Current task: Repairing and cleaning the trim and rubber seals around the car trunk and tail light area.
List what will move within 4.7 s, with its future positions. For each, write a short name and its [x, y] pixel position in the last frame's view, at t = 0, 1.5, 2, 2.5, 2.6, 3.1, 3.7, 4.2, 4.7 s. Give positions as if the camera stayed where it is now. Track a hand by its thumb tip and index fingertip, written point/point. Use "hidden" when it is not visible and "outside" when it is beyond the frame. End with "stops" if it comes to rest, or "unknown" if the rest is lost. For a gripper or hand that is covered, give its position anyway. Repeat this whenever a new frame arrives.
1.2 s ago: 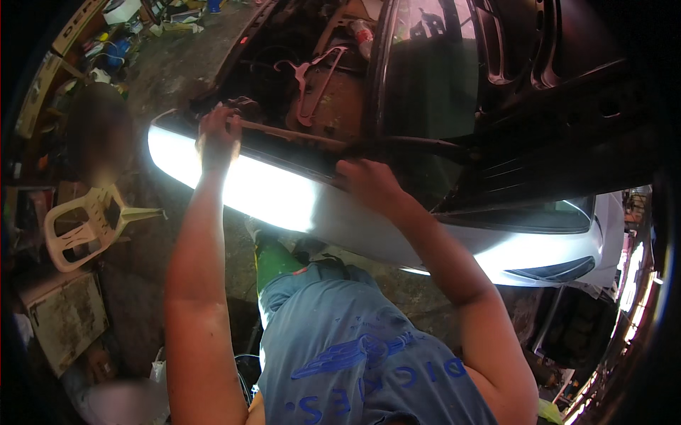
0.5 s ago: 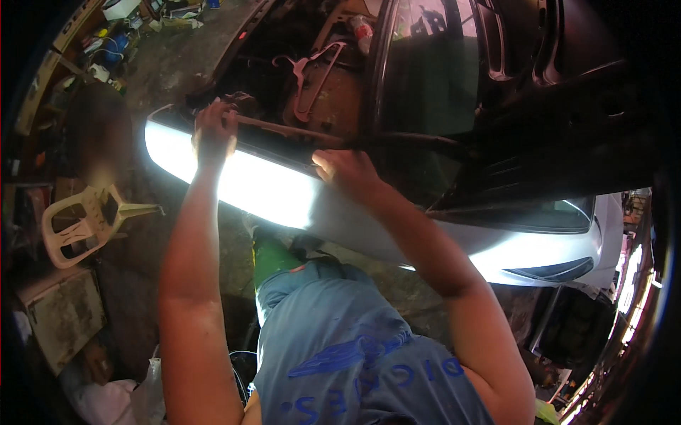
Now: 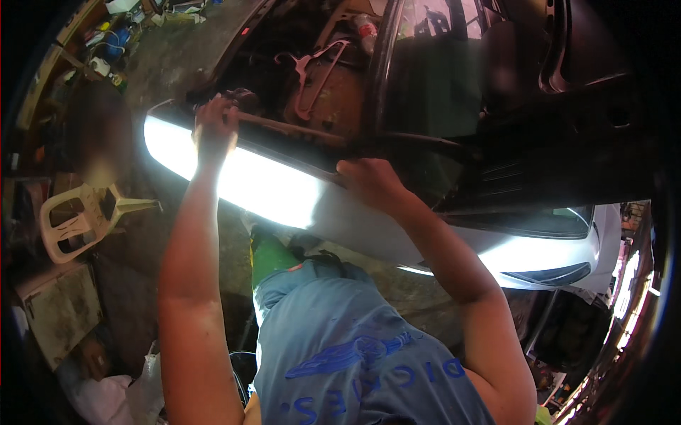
small piece of sandpaper: [340, 174] [354, 179] [348, 175] [350, 175] [362, 185] [332, 172] [353, 178] [340, 174] [349, 176]
right hand: [335, 174]/[335, 171] [357, 183]/[352, 181] [362, 186]/[358, 183] [361, 185]/[359, 185] [363, 186]/[362, 185] [353, 182]/[352, 181] [355, 183]/[353, 179] [361, 183]/[360, 181] [351, 181]/[348, 178]

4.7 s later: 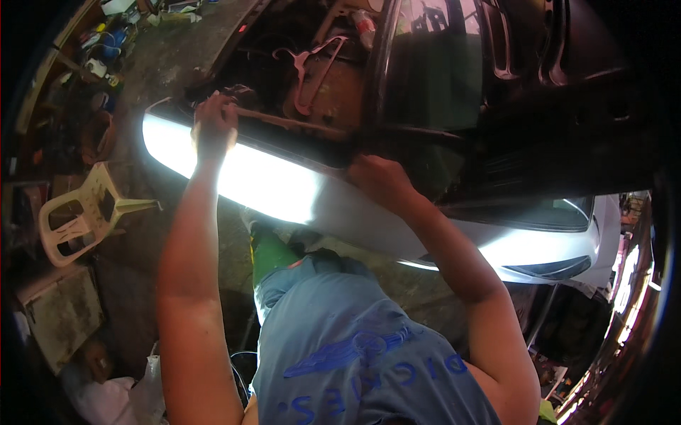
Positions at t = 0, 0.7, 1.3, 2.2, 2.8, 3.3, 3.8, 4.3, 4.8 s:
small piece of sandpaper: [350, 171] [328, 165] [396, 257] [330, 297] [285, 331] [228, 333] [194, 281] [149, 190] [172, 141]
left hand: [230, 106]/[228, 101] [231, 105]/[229, 100] [359, 203]/[366, 184] [272, 172]/[279, 153] [347, 209]/[359, 184] [267, 169]/[284, 147] [252, 194]/[266, 160] [124, 171]/[131, 162] [154, 177]/[159, 177]
right hand: [352, 175]/[349, 173] [336, 166]/[330, 163] [396, 257]/[400, 256] [328, 295]/[331, 298] [283, 327]/[286, 330] [225, 330]/[227, 333] [191, 277]/[195, 280] [143, 192]/[153, 189] [169, 145]/[172, 143]

